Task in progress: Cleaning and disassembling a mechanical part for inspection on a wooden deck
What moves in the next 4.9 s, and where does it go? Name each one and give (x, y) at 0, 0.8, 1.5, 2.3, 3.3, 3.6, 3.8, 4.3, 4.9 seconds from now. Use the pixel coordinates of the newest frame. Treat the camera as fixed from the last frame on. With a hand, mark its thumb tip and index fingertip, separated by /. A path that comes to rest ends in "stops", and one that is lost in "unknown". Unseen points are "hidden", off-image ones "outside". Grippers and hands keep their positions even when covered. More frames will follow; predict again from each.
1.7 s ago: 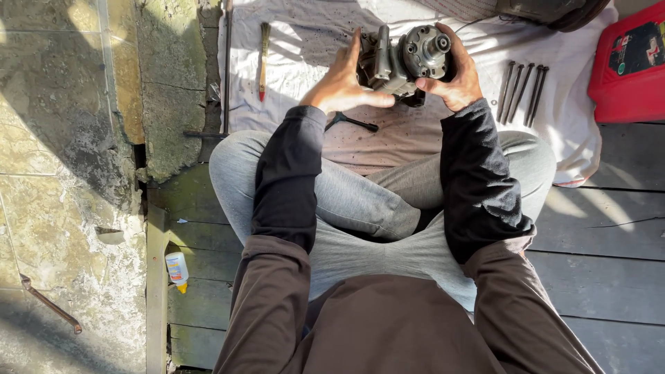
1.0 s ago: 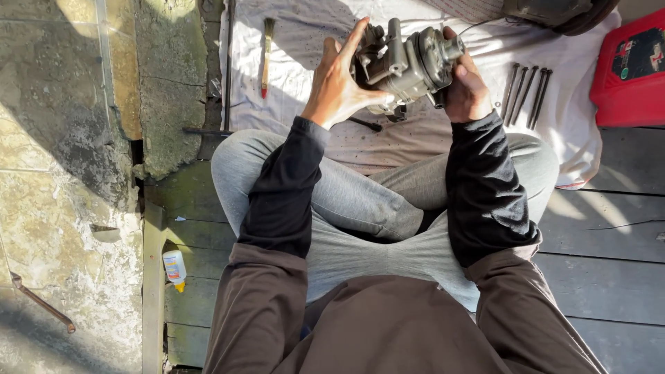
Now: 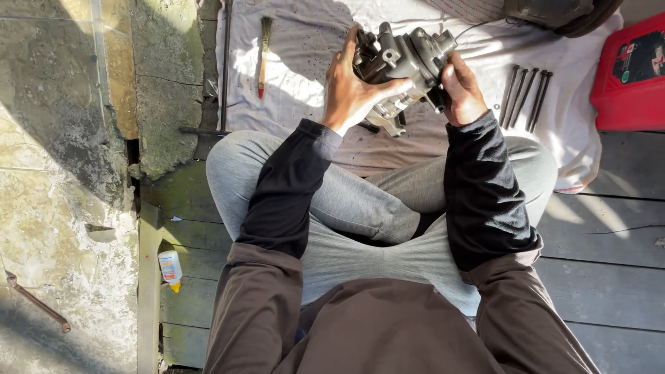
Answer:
metal compressor body: (395, 75) (393, 91) (394, 91) (391, 95) (396, 98) (395, 100) (395, 100) (390, 99) (389, 98)
round metal compressor end cover: (434, 52) (432, 54) (438, 67) (434, 67) stops
left hand: (408, 87)/(357, 22) (401, 77)/(379, 60) (403, 96)/(366, 34) (399, 91)/(369, 48) (398, 80)/(378, 67) (400, 82)/(376, 64) (397, 79)/(373, 62) (399, 86)/(377, 65) (396, 83)/(381, 73)
right hand: (447, 70)/(442, 46) (447, 63)/(438, 65) (447, 92)/(431, 46) (452, 90)/(423, 45) (450, 73)/(430, 50) (454, 75)/(426, 48) (450, 71)/(433, 50) (450, 64)/(431, 50) (444, 74)/(431, 49)

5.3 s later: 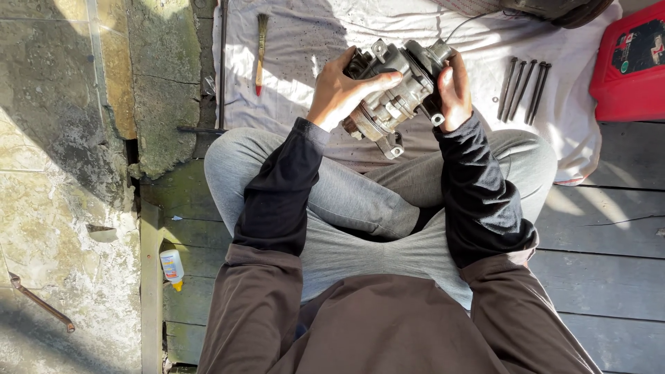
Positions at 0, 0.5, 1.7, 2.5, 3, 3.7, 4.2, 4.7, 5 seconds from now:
metal compressor body: (389, 96) (389, 93) (394, 97) (388, 98) (387, 98) (389, 90) (395, 77) (400, 82) (398, 82)
round metal compressor end cover: (433, 60) (434, 57) (440, 68) (436, 64) (435, 65) (433, 65) (440, 69) (448, 75) (446, 79)
left hand: (393, 82)/(373, 73) (396, 77)/(379, 68) (401, 93)/(367, 42) (398, 78)/(348, 45) (401, 87)/(351, 44) (402, 92)/(357, 35) (409, 103)/(361, 25) (415, 109)/(373, 34) (414, 112)/(373, 34)
right hand: (444, 71)/(439, 45) (446, 71)/(438, 46) (432, 95)/(441, 49) (457, 69)/(432, 49) (455, 78)/(426, 52) (434, 86)/(430, 47) (434, 83)/(436, 43) (436, 99)/(443, 48) (431, 121)/(444, 50)

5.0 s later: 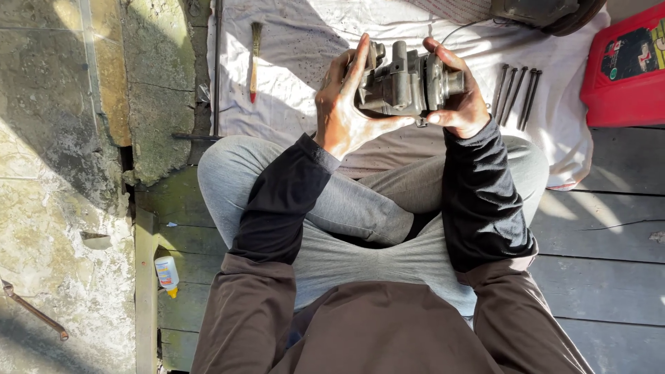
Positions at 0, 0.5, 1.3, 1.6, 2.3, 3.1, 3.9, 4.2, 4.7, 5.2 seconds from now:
metal compressor body: (393, 86) (392, 86) (395, 87) (394, 87) (395, 84) (407, 84) (412, 82) stops
round metal compressor end cover: (441, 82) (431, 77) (433, 79) (432, 80) (431, 84) (419, 74) (419, 74) (419, 73) (419, 71) (411, 73)
left hand: (409, 115)/(366, 39) (406, 109)/(357, 38) (405, 111)/(367, 41) (407, 110)/(364, 38) (403, 119)/(365, 48) (405, 115)/(397, 49) (405, 111)/(404, 47) (407, 112)/(404, 45) (415, 110)/(407, 39) (425, 111)/(410, 37)
right hand: (427, 124)/(438, 54) (427, 97)/(413, 53) (435, 97)/(417, 61) (431, 98)/(423, 59) (405, 117)/(435, 51) (404, 112)/(435, 41) (415, 116)/(439, 50) (416, 114)/(441, 48) (416, 118)/(453, 30) (410, 103)/(446, 32)

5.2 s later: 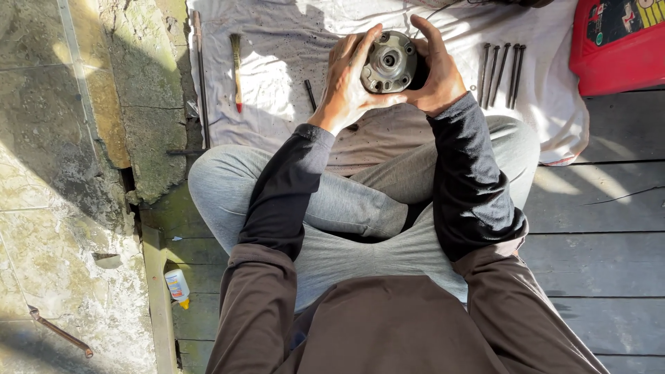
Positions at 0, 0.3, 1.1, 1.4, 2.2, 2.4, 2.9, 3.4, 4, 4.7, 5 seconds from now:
round metal compressor end cover: (388, 63) (349, 23) (339, 31) (345, 36) (348, 35) (350, 36) (344, 33) (343, 50) (332, 45) (339, 42) (330, 40)
left hand: (407, 100)/(381, 28) (330, 43)/(363, 15) (304, 14)/(339, 6) (312, 24)/outside (312, 21)/(355, 19) (317, 20)/(357, 19) (306, 20)/(355, 20) (312, 25)/(331, 16) (290, 13)/(337, 6) (304, 17)/(357, 6) (305, 18)/(353, 26)
right hand: (391, 93)/(416, 19) (393, 99)/(417, 21) (391, 98)/(412, 22) (394, 99)/(413, 24) (408, 95)/(404, 37) (406, 94)/(405, 37) (407, 93)/(405, 40) (405, 94)/(405, 41) (406, 93)/(405, 41) (407, 93)/(402, 46) (406, 94)/(401, 45)

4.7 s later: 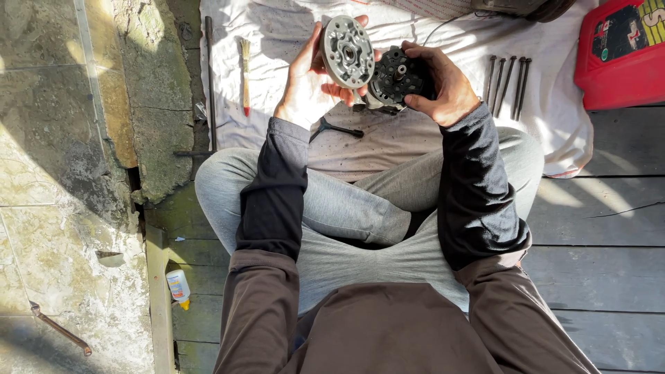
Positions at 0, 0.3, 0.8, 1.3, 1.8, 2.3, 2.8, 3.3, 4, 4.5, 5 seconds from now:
round metal compressor end cover: (347, 52) (338, 50) (352, 47) (366, 51) (362, 51) (362, 49) (386, 57) (401, 68) (397, 72) stops
left hand: (314, 27)/(365, 18) (314, 28)/(361, 36) (334, 33)/(367, 38) (355, 32)/(373, 58) (348, 30)/(371, 44) (346, 27)/(375, 47) (390, 53)/(373, 56) (413, 69)/(384, 41) (414, 78)/(380, 47) (394, 105)/(383, 43) (391, 110)/(383, 47)
right hand: (413, 102)/(408, 57) (412, 103)/(408, 56) (410, 102)/(408, 53) (410, 103)/(409, 50) (410, 103)/(409, 48) (412, 103)/(411, 48) (407, 107)/(414, 45) (413, 107)/(420, 32) (408, 115)/(407, 44) (413, 107)/(410, 42) (406, 108)/(406, 46)

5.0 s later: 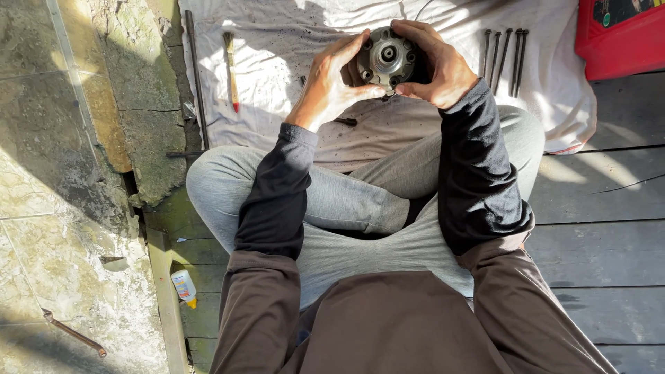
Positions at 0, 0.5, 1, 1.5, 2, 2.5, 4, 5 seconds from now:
left hand: (384, 96)/(371, 31) (382, 91)/(372, 27) (383, 97)/(373, 35) (383, 97)/(361, 50) (383, 93)/(368, 40) (378, 91)/(374, 36) (377, 82)/(376, 33) (365, 96)/(371, 49)
right hand: (399, 94)/(394, 28) (409, 82)/(395, 30) (403, 84)/(398, 41) (409, 84)/(401, 32) (408, 82)/(403, 33) (403, 87)/(409, 41) (401, 87)/(414, 31) (389, 106)/(402, 34)

